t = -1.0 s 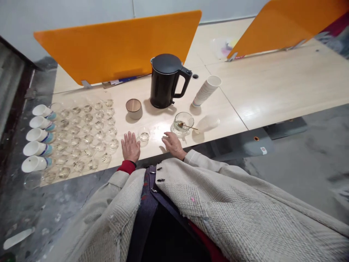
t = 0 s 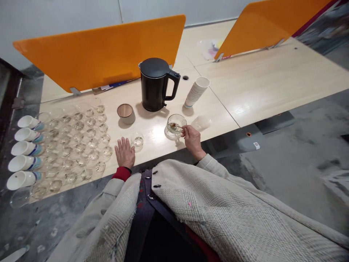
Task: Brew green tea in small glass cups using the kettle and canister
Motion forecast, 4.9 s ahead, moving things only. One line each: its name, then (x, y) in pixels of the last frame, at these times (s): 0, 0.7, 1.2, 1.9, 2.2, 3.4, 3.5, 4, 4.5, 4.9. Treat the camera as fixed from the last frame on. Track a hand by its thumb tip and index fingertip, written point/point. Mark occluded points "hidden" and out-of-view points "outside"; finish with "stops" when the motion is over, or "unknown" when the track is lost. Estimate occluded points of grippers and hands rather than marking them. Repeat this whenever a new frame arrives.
gold spoon: (179, 127) (183, 122) (148, 136) (142, 142) (142, 139) (142, 141) (142, 143) (159, 128) (178, 128) (180, 130)
right hand: (184, 126)/(181, 130) (197, 127)/(192, 128) (157, 136)/(153, 139) (146, 140)/(142, 143) (145, 140)/(142, 143) (144, 141)/(142, 144) (143, 141)/(143, 145) (171, 128)/(167, 130) (184, 128)/(181, 130) (182, 133)/(183, 129)

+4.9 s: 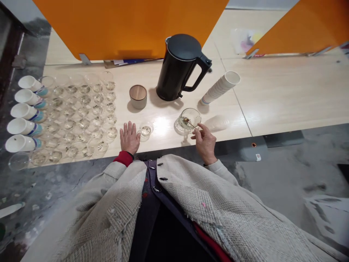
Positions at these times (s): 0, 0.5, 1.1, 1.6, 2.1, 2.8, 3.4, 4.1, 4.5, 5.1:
right hand: (196, 128)/(196, 125) (162, 137)/(162, 127) (152, 133)/(152, 122) (152, 134)/(152, 122) unknown

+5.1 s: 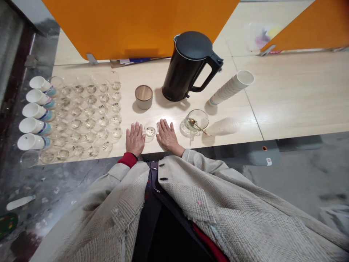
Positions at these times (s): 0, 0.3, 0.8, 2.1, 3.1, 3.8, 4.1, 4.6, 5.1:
small clear cup with tea: (151, 131) (151, 131) (151, 131) (150, 132) (125, 151) (123, 151) (123, 150) (123, 149) (121, 147)

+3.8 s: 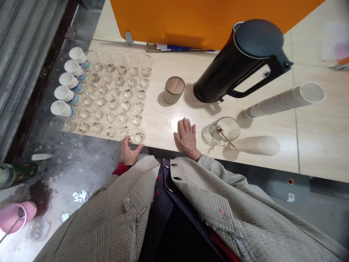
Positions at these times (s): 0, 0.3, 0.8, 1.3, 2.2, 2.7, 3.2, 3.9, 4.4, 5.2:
small empty clear cup: hidden hidden hidden hidden hidden (268, 141) (267, 142) (200, 122) (173, 120) (174, 117)
left hand: (142, 143)/(130, 136) (140, 144)/(132, 141) (138, 142)/(132, 140) (137, 140)/(132, 139) (166, 136)/(166, 133) (167, 131)/(167, 130) (166, 130)/(166, 130) (166, 132)/(166, 131) stops
right hand: (175, 133)/(178, 121) (162, 143)/(158, 140) (149, 145)/(143, 138) (148, 147)/(142, 136) (169, 150)/(163, 142) (265, 144)/(260, 139) (263, 145)/(253, 145) (204, 129)/(195, 130) (173, 124)/(170, 124) (167, 95)/(176, 75)

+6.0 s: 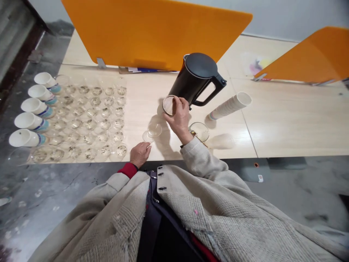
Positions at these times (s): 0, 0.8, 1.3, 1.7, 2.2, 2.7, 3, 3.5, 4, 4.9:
gold spoon: (198, 138) (198, 138) (198, 138) (198, 138) (198, 138) (198, 138) (199, 138) (202, 137) (183, 140) (162, 150)
round ceramic tea canister: (170, 110) (156, 149) stops
round wooden canister lid: (171, 106) (157, 146) (157, 146) (165, 144) (174, 147) (177, 147) stops
left hand: (150, 146)/(150, 146) (149, 154)/(150, 142) (158, 153)/(153, 139) (158, 156)/(152, 139) (158, 155)/(151, 139) (158, 156)/(151, 139) (158, 156)/(151, 139) (158, 156)/(151, 139) (157, 157)/(152, 139) (160, 159)/(153, 140)
right hand: (164, 114)/(173, 97) (154, 157)/(158, 137) (148, 151)/(158, 135) (157, 151)/(166, 133) (169, 149)/(177, 137) (193, 149)/(196, 150) (200, 142)/(202, 139) (211, 141)/(206, 139) (204, 148)/(197, 146) (164, 151)/(160, 154)

